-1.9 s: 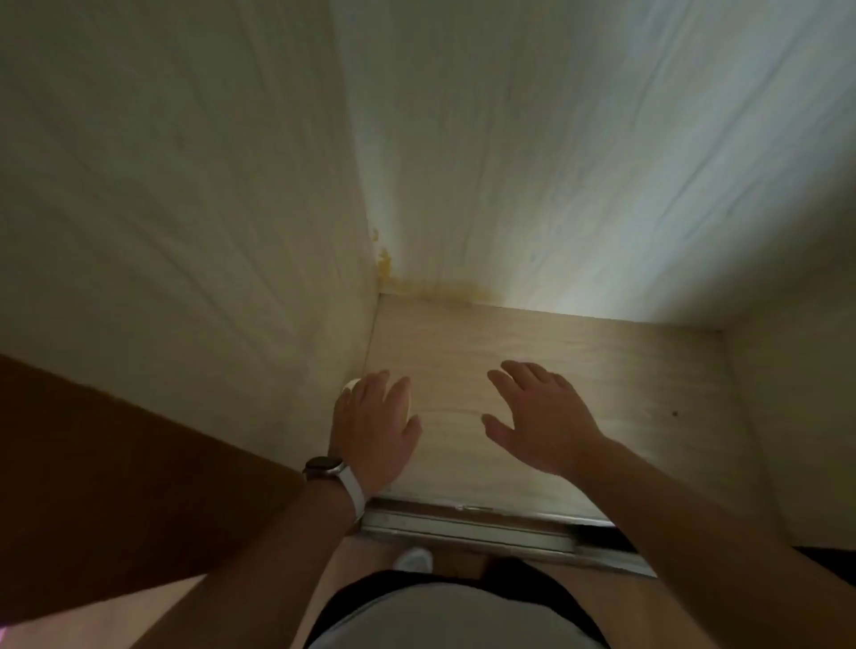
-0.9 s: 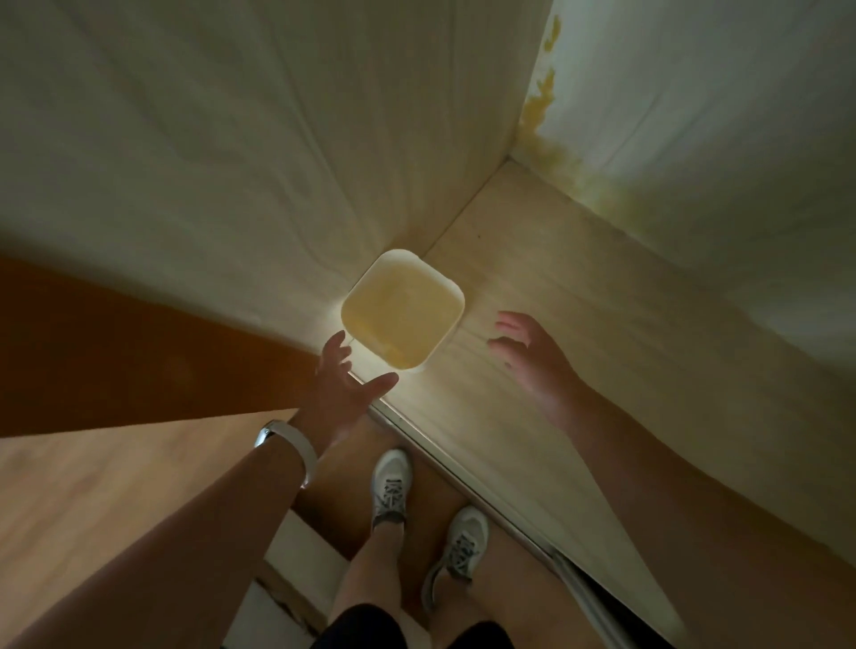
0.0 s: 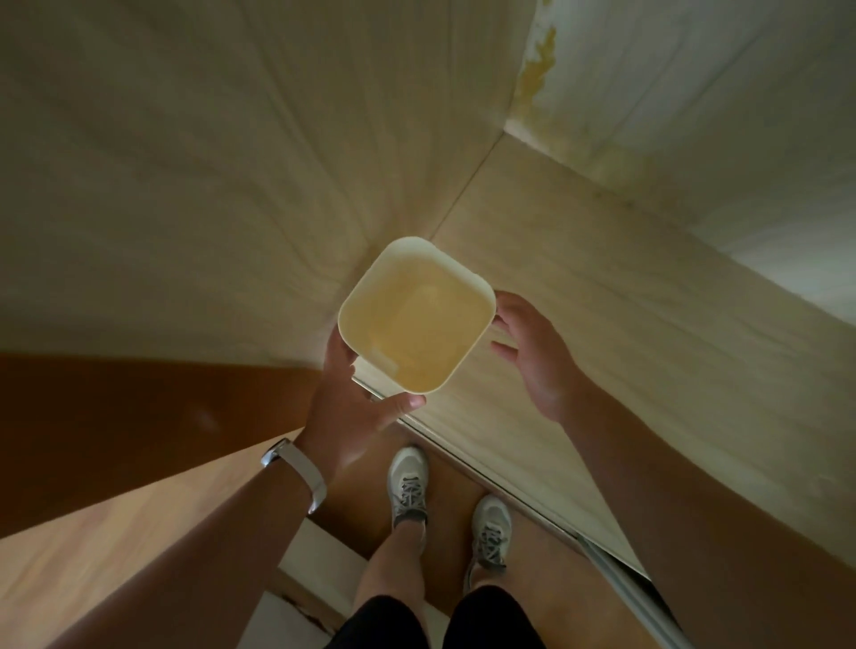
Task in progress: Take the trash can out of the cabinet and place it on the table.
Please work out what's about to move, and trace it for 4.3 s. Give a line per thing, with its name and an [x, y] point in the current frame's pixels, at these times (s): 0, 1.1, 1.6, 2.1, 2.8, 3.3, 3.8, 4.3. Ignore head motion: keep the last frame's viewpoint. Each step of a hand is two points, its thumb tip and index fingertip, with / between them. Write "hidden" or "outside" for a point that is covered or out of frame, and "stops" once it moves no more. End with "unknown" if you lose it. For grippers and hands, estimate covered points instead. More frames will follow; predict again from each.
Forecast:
left hand: [424, 399]/[370, 313] outside unknown
right hand: [489, 307]/[469, 296] outside unknown

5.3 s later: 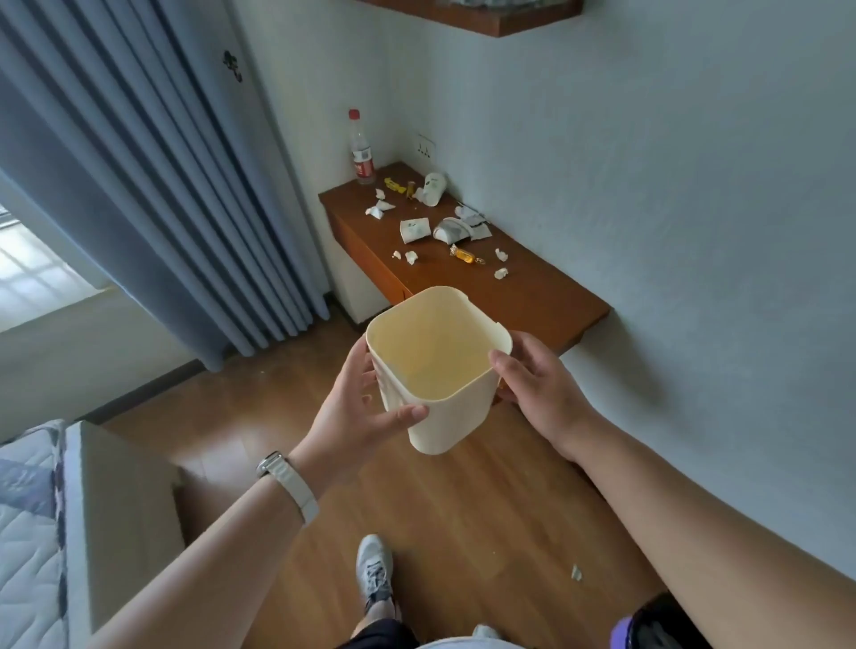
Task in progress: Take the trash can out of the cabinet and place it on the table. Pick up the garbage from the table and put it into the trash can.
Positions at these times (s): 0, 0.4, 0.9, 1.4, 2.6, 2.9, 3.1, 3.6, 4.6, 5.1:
cream plastic trash can: [439, 364] [436, 288] [457, 259] [502, 256] [562, 257] stops
small crumpled tissue scrap: [500, 273] [500, 273] [500, 273] [500, 273] [500, 273] [500, 273] [500, 273] [500, 273] [483, 286] [475, 292]
left hand: [431, 407]/[384, 327] [411, 299]/[397, 247] [426, 256]/[427, 210] [484, 252]/[484, 216] [535, 240]/[554, 224] [528, 240]/[547, 230] [511, 249]/[529, 238] [459, 252]/[476, 241] [462, 257]/[465, 257] [468, 249]/[472, 249]
right hand: [489, 351]/[483, 340] [467, 273]/[470, 270] [478, 252]/[484, 241] [527, 251]/[532, 239] [558, 265]/[578, 266] [556, 260]/[574, 264] [544, 277]/[567, 291] [483, 275]/[503, 277] [482, 288]/[484, 283] [472, 289]/[477, 287]

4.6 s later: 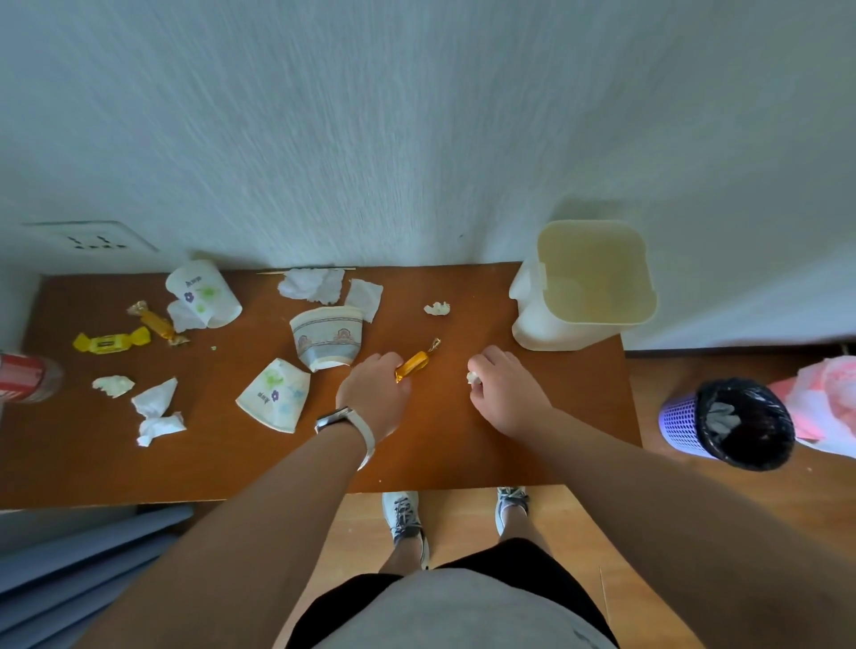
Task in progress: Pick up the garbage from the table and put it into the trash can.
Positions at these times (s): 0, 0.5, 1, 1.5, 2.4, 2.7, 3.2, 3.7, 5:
orange wrapped candy: [416, 361] [439, 359] [486, 315] [560, 279] [572, 300] stops
small crumpled tissue scrap: [472, 379] [484, 403] [542, 383] [630, 298] hidden hidden hidden hidden hidden
flattened floral paper cup: [276, 395] [276, 395] [276, 395] [276, 395] [276, 395] [276, 395] [276, 395] [291, 388] [487, 274]
crushed gray-patterned paper cup: [328, 337] [328, 337] [328, 337] [328, 337] [328, 337] [328, 337] [328, 337] [324, 337] [569, 285]
left hand: [407, 371]/[401, 362] [434, 372]/[426, 358] [483, 330]/[477, 319] [561, 287]/[557, 286] [496, 298]/[493, 274] [401, 348]/[393, 310] [289, 412]/[269, 378] [304, 411]/[257, 366] [509, 312]/[473, 223]
right hand: [482, 387]/[476, 378] [484, 407]/[485, 398] [537, 391]/[538, 380] [620, 308]/[625, 292] [571, 294]/[568, 268] [477, 319]/[472, 289] [363, 378]/[358, 337] [322, 370]/[318, 307] [560, 327]/[588, 254]

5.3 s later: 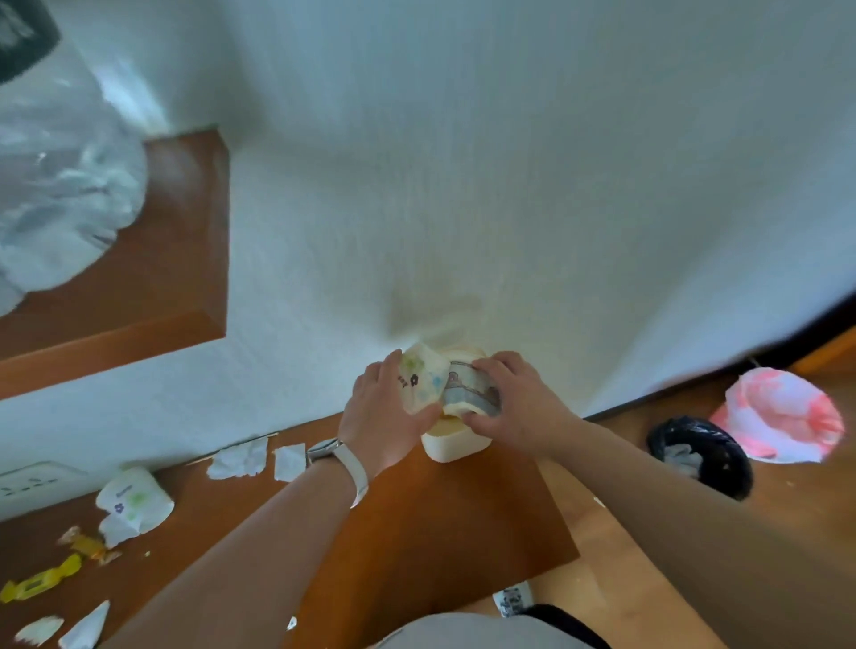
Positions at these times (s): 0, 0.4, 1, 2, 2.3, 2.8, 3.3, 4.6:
flattened floral paper cup: [420, 377] [431, 374] [458, 410] stops
small white tissue wad: [283, 618] [283, 618] [283, 618] [283, 618] [283, 618] [285, 615] [305, 514] hidden
left hand: [441, 400]/[400, 346] [456, 390]/[412, 343] [456, 405]/[433, 363] [275, 592]/[257, 559] [285, 626]/[271, 594] [285, 617]/[282, 602] [312, 517]/[307, 505] [442, 408]/[435, 383]
right hand: [461, 415]/[472, 360] [466, 412]/[466, 359] [483, 398]/[477, 368] [334, 494]/[327, 465] [342, 476]/[333, 451] [368, 471]/[362, 466] [367, 443]/[365, 436] [461, 384]/[465, 379]

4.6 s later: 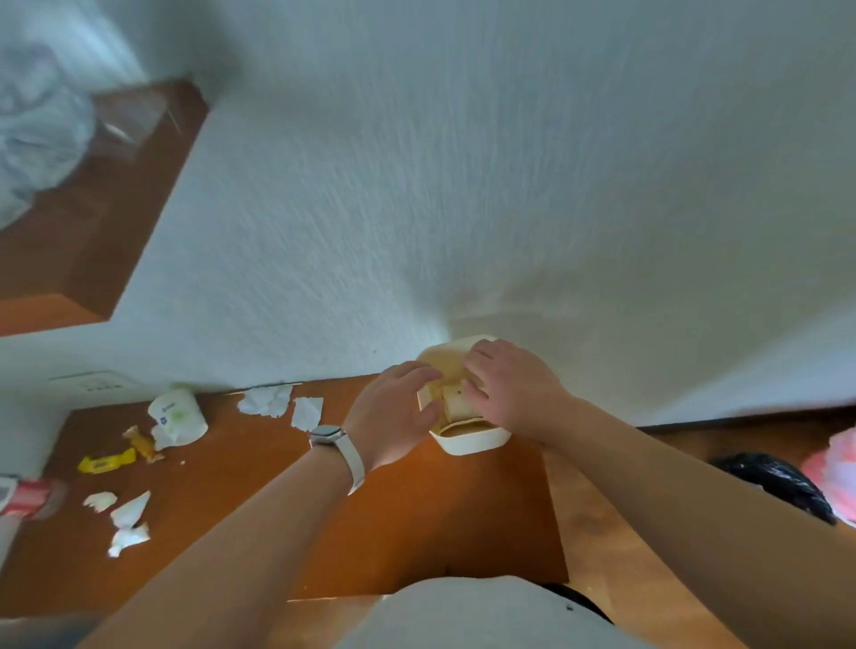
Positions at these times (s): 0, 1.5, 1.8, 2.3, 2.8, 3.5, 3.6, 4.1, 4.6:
square white tissue piece: [306, 413] [306, 413] [304, 416] [317, 436] [324, 432] [430, 403] [444, 384] [481, 401] hidden
large crumpled white tissue: [265, 400] [265, 400] [265, 401] [268, 403] [266, 404] [362, 368] [396, 361] [432, 400] hidden
left hand: [438, 400]/[440, 371] [252, 430]/[255, 395] [257, 444]/[261, 407] [268, 445]/[263, 414] [256, 428]/[260, 417] [345, 406]/[358, 389] [380, 406]/[395, 388] [418, 404]/[434, 379] [271, 435]/[271, 408]
right hand: [464, 379]/[472, 373] [304, 436]/[306, 410] [299, 432]/[291, 408] [312, 442]/[306, 431] [315, 437]/[315, 434] [403, 398]/[407, 398] [435, 398]/[438, 398] [471, 396]/[476, 380] [329, 391]/[329, 378]

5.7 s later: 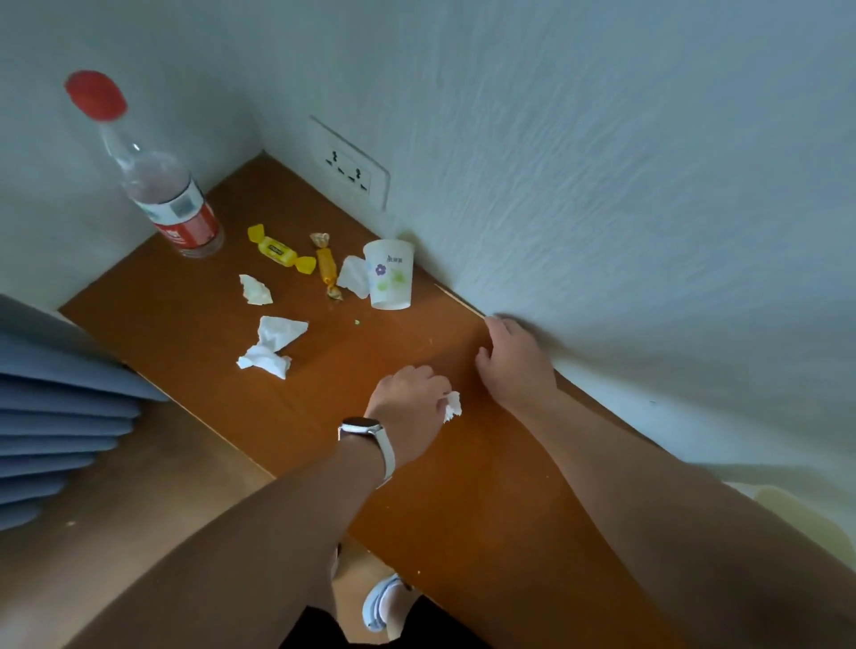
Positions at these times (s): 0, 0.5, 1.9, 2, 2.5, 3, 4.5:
torn white tissue piece: [452, 404] [410, 381] [805, 563] [833, 583] hidden hidden hidden
thin wooden stick: [464, 304] [458, 326] outside outside [843, 557] hidden hidden
left hand: [443, 390]/[447, 390] [402, 368]/[404, 365] [819, 558]/[799, 551] [851, 576]/[827, 562] [816, 550]/[810, 513] [781, 549]/[779, 495] [224, 343]/[235, 308]
right hand: [486, 346]/[491, 319] [483, 339]/[481, 345] outside outside outside [839, 580]/[826, 536] [271, 382]/[288, 337]

